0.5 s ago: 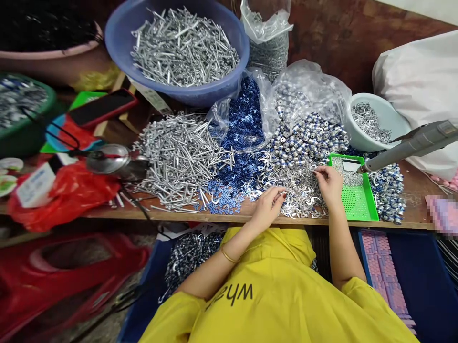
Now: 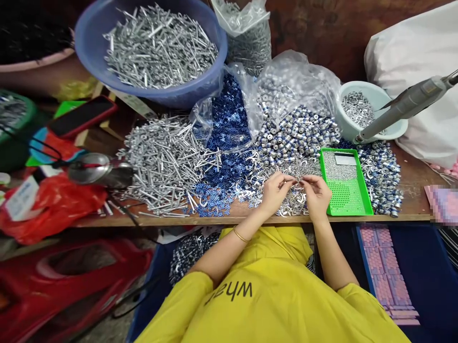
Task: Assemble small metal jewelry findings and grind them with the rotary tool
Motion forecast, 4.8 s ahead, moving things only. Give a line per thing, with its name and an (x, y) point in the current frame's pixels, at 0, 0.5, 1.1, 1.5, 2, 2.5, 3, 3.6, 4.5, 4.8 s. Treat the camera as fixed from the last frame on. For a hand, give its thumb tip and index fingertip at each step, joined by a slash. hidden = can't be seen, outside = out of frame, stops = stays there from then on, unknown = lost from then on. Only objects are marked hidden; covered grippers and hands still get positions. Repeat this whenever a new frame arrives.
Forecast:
silver metal pin with fittings: (291, 180) (294, 179) (268, 188) (268, 189) (282, 188) (261, 212) (216, 215) (222, 216) (246, 204) (240, 204)
blue and silver barrel bead: hidden hidden hidden (292, 156) (294, 184) (269, 209) (218, 214) (224, 215) (247, 204) (243, 204)
left hand: (293, 180)/(295, 180) (290, 181)/(295, 186) (266, 189)/(272, 189) (265, 190)/(272, 192) (280, 189)/(286, 197) (261, 213)/(267, 220) (213, 216)/(226, 214) (222, 213)/(237, 206) (246, 207)/(253, 200) (244, 206)/(246, 200)
right hand: (304, 180)/(304, 178) (305, 180)/(297, 178) (292, 159)/(289, 157) (294, 160)/(290, 152) (294, 188)/(294, 181) (271, 216)/(270, 206) (241, 188)/(241, 186) (229, 223)/(215, 223) (267, 177)/(267, 177) (265, 186)/(262, 187)

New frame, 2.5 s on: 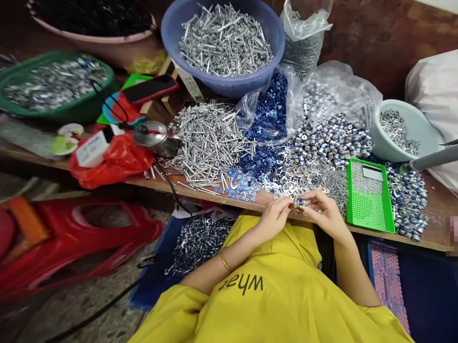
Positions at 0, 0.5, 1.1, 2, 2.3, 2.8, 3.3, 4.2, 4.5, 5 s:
silver metal pin with fittings: (293, 203) (249, 197) (257, 198) (277, 193) (271, 192) (276, 198) (270, 191) (277, 196) (276, 202) (270, 202)
blue and silver barrel bead: (301, 202) (251, 197) (259, 198) (279, 193) (273, 193) (277, 198) (271, 191) (279, 196) (278, 202) (271, 202)
left hand: (292, 204)/(296, 212) (248, 196)/(257, 199) (257, 197)/(267, 193) (278, 195)/(283, 192) (274, 195)/(275, 190) (275, 200)/(279, 200) (272, 191)/(277, 189) (278, 193)/(278, 200) (278, 195)/(278, 200) (275, 197)/(278, 201)
right hand: (303, 208)/(303, 200) (272, 178)/(271, 177) (265, 205)/(255, 202) (297, 173)/(296, 174) (297, 180)/(294, 180) (284, 199)/(277, 199) (291, 178)/(289, 179) (286, 201)/(280, 192) (288, 202)/(284, 195) (354, 193)/(352, 190)

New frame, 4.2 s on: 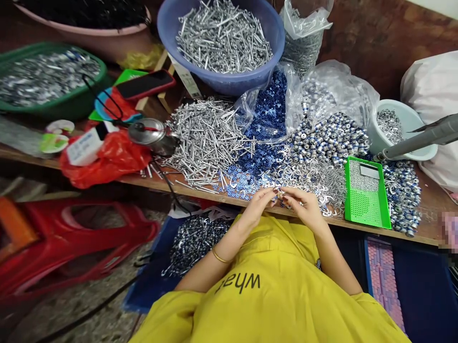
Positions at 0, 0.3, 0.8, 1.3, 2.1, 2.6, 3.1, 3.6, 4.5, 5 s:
silver metal pin with fittings: (278, 194) (277, 200) (271, 200) (270, 195) (276, 192) (283, 195) (270, 200) (268, 189) (261, 191) (256, 197)
blue and silver barrel bead: (280, 194) (279, 200) (271, 200) (271, 195) (277, 192) (284, 195) (272, 201) (269, 189) (263, 191) (257, 197)
left hand: (278, 191)/(278, 198) (278, 193)/(278, 198) (275, 195)/(279, 198) (273, 191)/(276, 193) (276, 189)/(280, 193) (282, 190)/(284, 191) (272, 195)/(275, 199) (269, 188)/(273, 189) (258, 189)/(265, 189) (255, 195)/(262, 196)
right hand: (286, 198)/(280, 189) (289, 199)/(284, 193) (353, 190)/(351, 188) (391, 185)/(397, 180) (312, 176)/(311, 176) (294, 195)/(292, 194) (295, 190)/(292, 187) (295, 187)/(292, 186) (264, 199)/(267, 198) (254, 207)/(259, 208)

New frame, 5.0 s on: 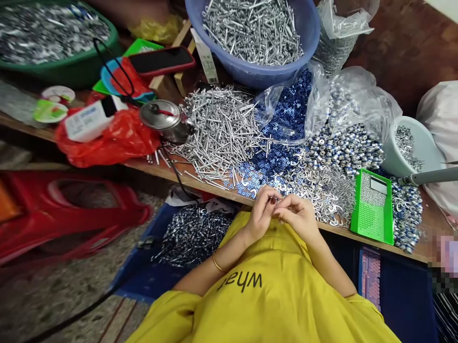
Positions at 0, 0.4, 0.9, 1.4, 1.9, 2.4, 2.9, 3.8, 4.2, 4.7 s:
gray rotary tool: (441, 175) (441, 175) (441, 175) (441, 175) (441, 175) (441, 175) (441, 175) outside stops
silver metal pin with fittings: (274, 201) (255, 189) (259, 190) (257, 192) (299, 211) (329, 222) (332, 218) (328, 215) stops
blue and silver barrel bead: (275, 201) (256, 189) (260, 190) (259, 192) (300, 212) (330, 223) (333, 220) (329, 216) stops
left hand: (275, 199)/(280, 200) (255, 190)/(261, 190) (258, 190)/(264, 190) (259, 191)/(264, 192) (297, 210)/(301, 211) (332, 224)/(333, 224) (335, 218)/(336, 220) (334, 213)/(328, 220) stops
right hand: (272, 211)/(275, 213) (278, 173)/(275, 170) (277, 199)/(277, 196) (272, 198)/(274, 195) (306, 219)/(305, 211) (334, 230)/(337, 230) outside (434, 213)/(416, 210) stops

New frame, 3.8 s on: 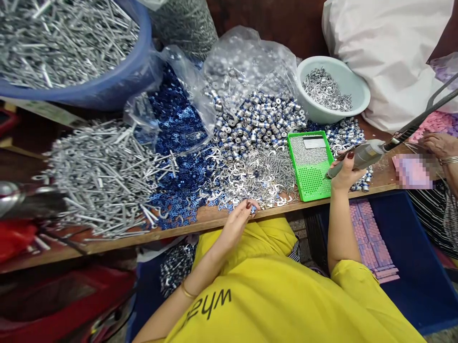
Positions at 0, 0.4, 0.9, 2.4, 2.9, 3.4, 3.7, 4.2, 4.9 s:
gray rotary tool: (359, 158) (357, 160) (356, 161) (255, 279) hidden (229, 193) (247, 191) (318, 137) hidden
silver metal pin with fittings: (252, 209) (253, 209) (254, 208) (248, 218) (229, 234) hidden hidden hidden hidden
blue and silver barrel bead: (253, 209) (254, 210) (255, 209) (250, 219) (231, 234) hidden hidden hidden hidden
silver metal pin: hidden hidden hidden hidden hidden hidden hidden (146, 171) (147, 181)
left hand: (253, 205)/(257, 211) (254, 205)/(258, 212) (254, 205)/(259, 212) (243, 218)/(260, 218) (220, 240)/(233, 244) (177, 235)/(174, 220) (201, 208)/(190, 186) (162, 181)/(165, 170) (143, 186)/(152, 178)
right hand: (349, 152)/(341, 155) (350, 154)/(341, 157) (350, 154)/(340, 157) (243, 298)/(250, 258) (332, 252)/(290, 236) (345, 135)/(330, 129) (342, 134)/(337, 129) (339, 131)/(362, 113) (267, 179)/(266, 179)

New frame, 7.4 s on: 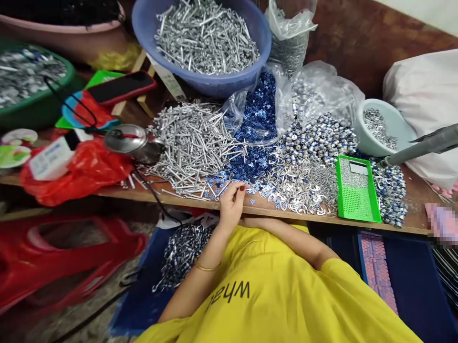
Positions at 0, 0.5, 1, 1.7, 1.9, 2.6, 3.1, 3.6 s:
silver metal pin: (240, 190) (249, 189) (259, 195) (267, 210) (264, 212) (258, 214) (260, 219) (274, 206)
blue and silver barrel bead: hidden (309, 151) (301, 164) (276, 208) (272, 209) (267, 213) (268, 218) (286, 207)
left hand: (244, 188)/(249, 189) (247, 191)/(252, 188) (258, 196)/(263, 201) (267, 212)/(270, 222) (263, 216)/(268, 221) (258, 216)/(263, 226) (257, 219)/(261, 231) (270, 206)/(283, 204)
right hand: (228, 224)/(227, 215) (301, 157)/(299, 158) (300, 168)/(300, 163) (274, 214)/(275, 204) (269, 216)/(270, 204) (264, 220)/(267, 209) (263, 224)/(268, 216) (280, 212)/(286, 204)

